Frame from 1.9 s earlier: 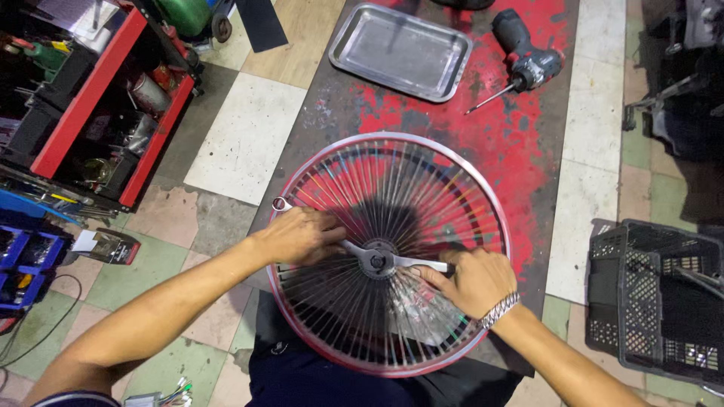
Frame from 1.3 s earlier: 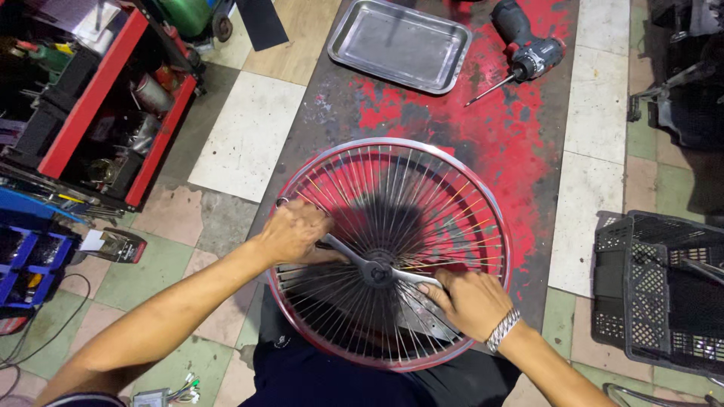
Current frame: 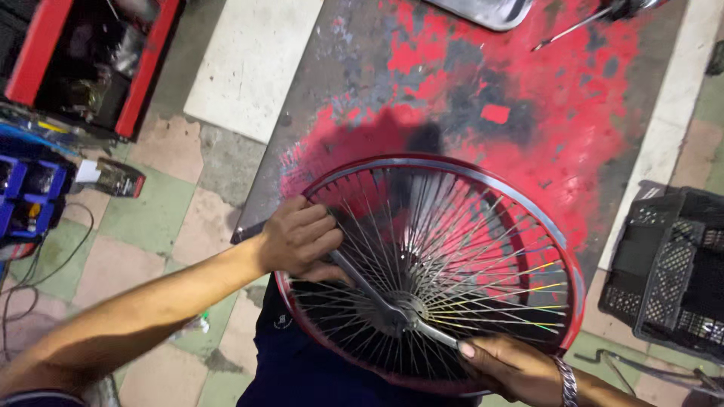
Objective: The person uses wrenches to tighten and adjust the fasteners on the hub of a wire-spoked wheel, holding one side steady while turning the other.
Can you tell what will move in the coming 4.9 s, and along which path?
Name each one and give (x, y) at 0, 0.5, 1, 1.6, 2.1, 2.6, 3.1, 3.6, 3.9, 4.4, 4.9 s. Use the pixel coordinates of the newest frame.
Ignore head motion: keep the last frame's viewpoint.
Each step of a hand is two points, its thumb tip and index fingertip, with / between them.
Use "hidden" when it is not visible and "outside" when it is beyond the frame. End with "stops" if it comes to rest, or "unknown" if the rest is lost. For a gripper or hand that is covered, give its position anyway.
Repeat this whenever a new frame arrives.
red-rimmed wire-spoked wheel: (423, 277) (424, 276) (426, 275) (427, 269) (425, 261) (422, 248) (426, 255) (432, 254) (432, 248) (446, 256) (449, 239)
silver combination wrench: (348, 269) (346, 263) (352, 264) (346, 280) (349, 287) (356, 302) (360, 310) (287, 272) (274, 259) (242, 198) (243, 203)
silver combination wrench: (455, 343) (453, 368) (461, 336) (481, 292) (496, 315) (421, 328) (384, 325) (491, 359) (511, 367) (605, 385) (552, 381)
left hand: (350, 278)/(325, 242) (355, 267)/(322, 236) (352, 274)/(329, 240) (350, 289)/(314, 277) (351, 300)/(314, 293) (363, 311)/(336, 301) (362, 324)/(345, 323) (305, 288)/(292, 290) (296, 277)/(273, 265) (288, 228)/(286, 227) (293, 234)/(285, 236)
right hand: (465, 348)/(487, 375) (461, 378)/(464, 383) (464, 345)/(468, 344) (472, 302)/(501, 288) (505, 336)/(523, 334) (422, 346)/(410, 353) (382, 336)/(365, 337) (466, 359)/(472, 355) (477, 356)/(479, 363) (555, 361)/(554, 387) (551, 391)/(514, 375)

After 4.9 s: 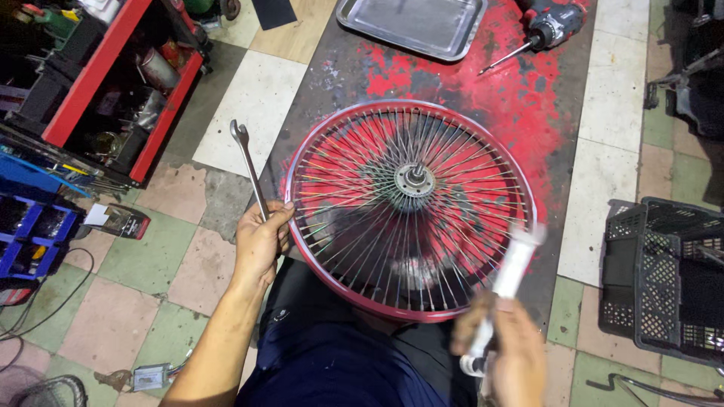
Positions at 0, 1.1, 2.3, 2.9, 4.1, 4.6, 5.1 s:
silver combination wrench: (255, 181) (261, 182) (270, 179) (274, 177) (340, 240) (344, 241) (345, 245)
silver combination wrench: (503, 296) (378, 224) (433, 256) (439, 259) (371, 263) stops
left hand: (291, 207)/(284, 210) (296, 216)/(288, 218) (299, 213)/(293, 218) (301, 214)/(289, 219) (330, 252)/(322, 238) (335, 251)/(327, 235) (338, 256)/(330, 242)
right hand: (503, 302)/(476, 302) (375, 223)/(364, 229) (434, 245)/(418, 250) (442, 251)/(425, 260) (373, 249)/(364, 257) stops

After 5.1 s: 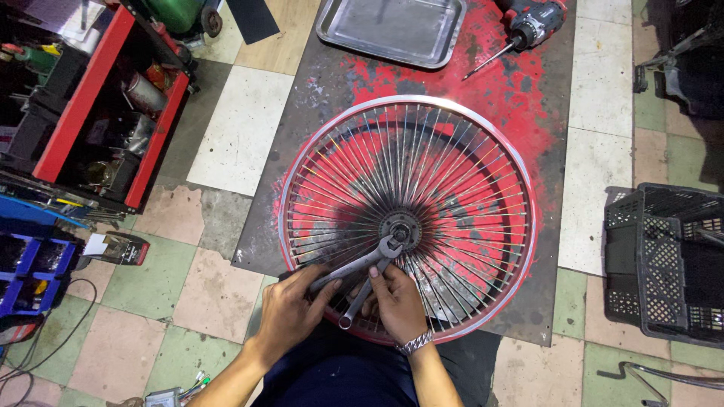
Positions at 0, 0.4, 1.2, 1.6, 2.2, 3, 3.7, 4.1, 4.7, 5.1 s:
silver combination wrench: (343, 270) (344, 268) (356, 250) (350, 252) (354, 259) (354, 263) (317, 223) (358, 188) (378, 180) (376, 178)
silver combination wrench: (369, 285) (368, 284) (372, 271) (370, 267) (368, 271) (368, 275) (321, 246) (367, 205) (346, 213) (332, 220)
left hand: (336, 283)/(327, 269) (340, 279)/(330, 270) (346, 267)/(337, 259) (309, 285)/(304, 261) (337, 327)/(305, 279) (341, 324)/(314, 288) (295, 255)/(278, 216) (308, 193)/(297, 175) (318, 184)/(304, 165) (312, 182)/(300, 174)
right hand: (371, 269)/(362, 275) (370, 269)/(362, 276) (366, 269)/(342, 254) (355, 251)/(332, 263) (344, 253)/(341, 279) (347, 258)/(342, 283) (310, 305)/(320, 263) (312, 184)/(313, 174) (318, 175)/(323, 168) (322, 178)/(327, 179)

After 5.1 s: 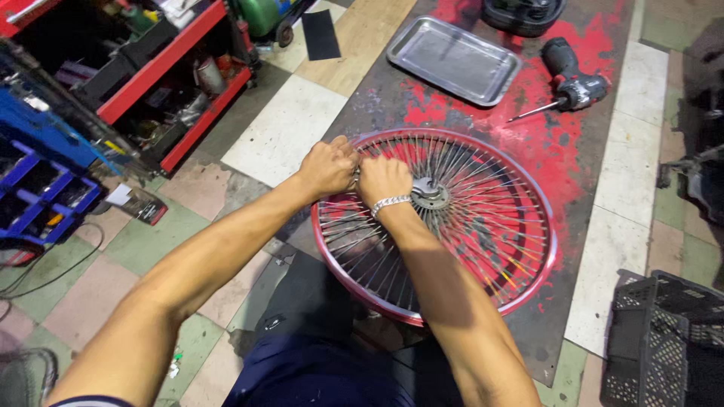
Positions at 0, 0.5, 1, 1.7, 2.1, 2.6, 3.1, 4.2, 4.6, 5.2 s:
red-rimmed wire-spoked wheel: (433, 220) (435, 224) (436, 224) (431, 229) (437, 225) (440, 225) (440, 223) (425, 229) (424, 233) (418, 232)
silver combination wrench: (414, 184) (355, 190) (384, 243) (390, 260) (395, 255) (394, 253) (401, 258) (403, 269) (400, 297) (403, 295)
silver combination wrench: (370, 205) (352, 206) (395, 252) (407, 272) (403, 273) (398, 277) (393, 277) (389, 297) (393, 301) (397, 272)
left hand: (359, 173)/(350, 163) (337, 221)/(339, 183) (380, 298)/(359, 267) (380, 280)/(378, 299) (383, 282)/(377, 265) (378, 284)/(376, 265) (380, 282)/(379, 274) (393, 279)/(403, 291) (398, 292)/(403, 305) (398, 277)/(389, 300)
right hand: (367, 172)/(371, 175) (365, 190)/(366, 184) (389, 287)/(392, 270) (411, 292)/(391, 303) (409, 286)/(383, 275) (407, 280)/(362, 271) (386, 285)/(359, 284) (389, 320)/(368, 322) (384, 336)/(369, 336) (384, 335)/(371, 343)

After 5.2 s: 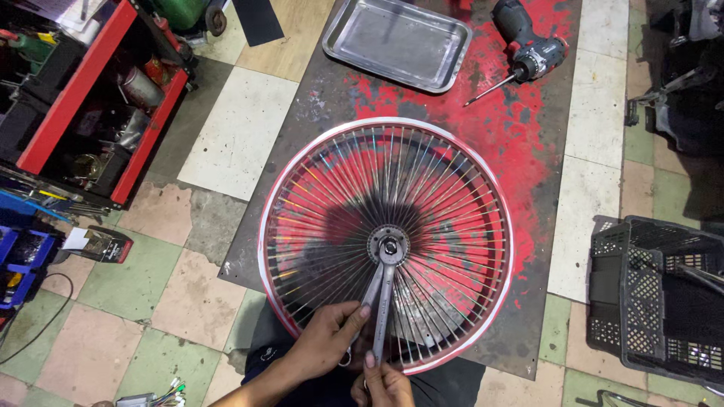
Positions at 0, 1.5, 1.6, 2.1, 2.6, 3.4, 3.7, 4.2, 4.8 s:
silver combination wrench: (382, 311) (416, 342) (415, 342) (416, 316) (455, 256) (460, 333) (463, 365) (438, 354) (432, 343)
silver combination wrench: (366, 303) (343, 303) (342, 303) (334, 300) (333, 289) (335, 291) (340, 319) (412, 351) (409, 342)
left hand: (367, 311)/(363, 335) (337, 305)/(328, 322) (336, 306)/(327, 325) (332, 303)/(323, 318) (326, 294)/(315, 305) (330, 297)/(320, 305) (329, 331)/(321, 349) (369, 305)/(359, 288) (375, 275)/(370, 266)
right hand: (368, 360)/(356, 370) (441, 389)/(436, 379) (441, 389)/(438, 377) (449, 359)/(446, 348) (500, 247)/(500, 252) outside/(302, 399) (441, 355)/(444, 343) (411, 337)/(417, 361) (406, 329)/(407, 352)

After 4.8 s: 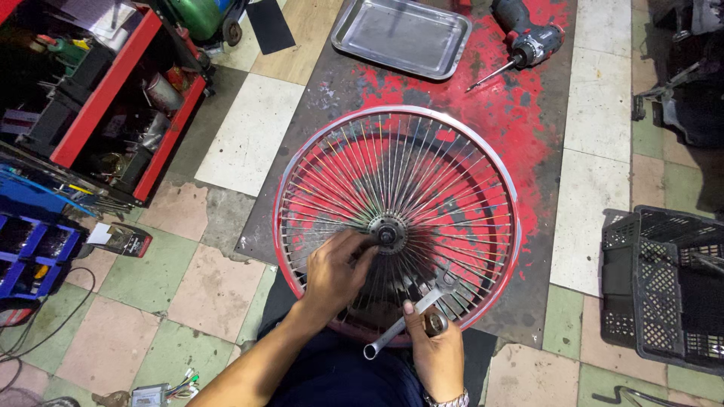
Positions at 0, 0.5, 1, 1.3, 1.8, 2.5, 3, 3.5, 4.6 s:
red-rimmed wire-spoked wheel: (396, 228) (395, 227) (393, 233) (391, 231) (390, 234) (435, 256) (457, 242) (422, 170) (422, 176)
silver combination wrench: (433, 321) (431, 319) (536, 305) (520, 290) (496, 266) (496, 266) hidden hidden hidden
silver combination wrench: (409, 317) (408, 316) (519, 303) (520, 246) (493, 187) stops
left hand: (376, 250)/(371, 241) (373, 272)/(369, 262) (348, 174)/(345, 144) (371, 241)/(371, 216) (385, 254)/(381, 230) (389, 210)/(377, 211) (391, 205)/(389, 218) (365, 159)/(364, 166) (352, 158)/(354, 163)
right hand: (407, 306)/(409, 330) (405, 306)/(407, 328) (513, 286)/(506, 302) (512, 252)/(523, 242) (498, 198)/(497, 184) (607, 237)/(573, 222) (484, 228)/(478, 249) (454, 177)/(441, 178) (451, 180)/(450, 186)

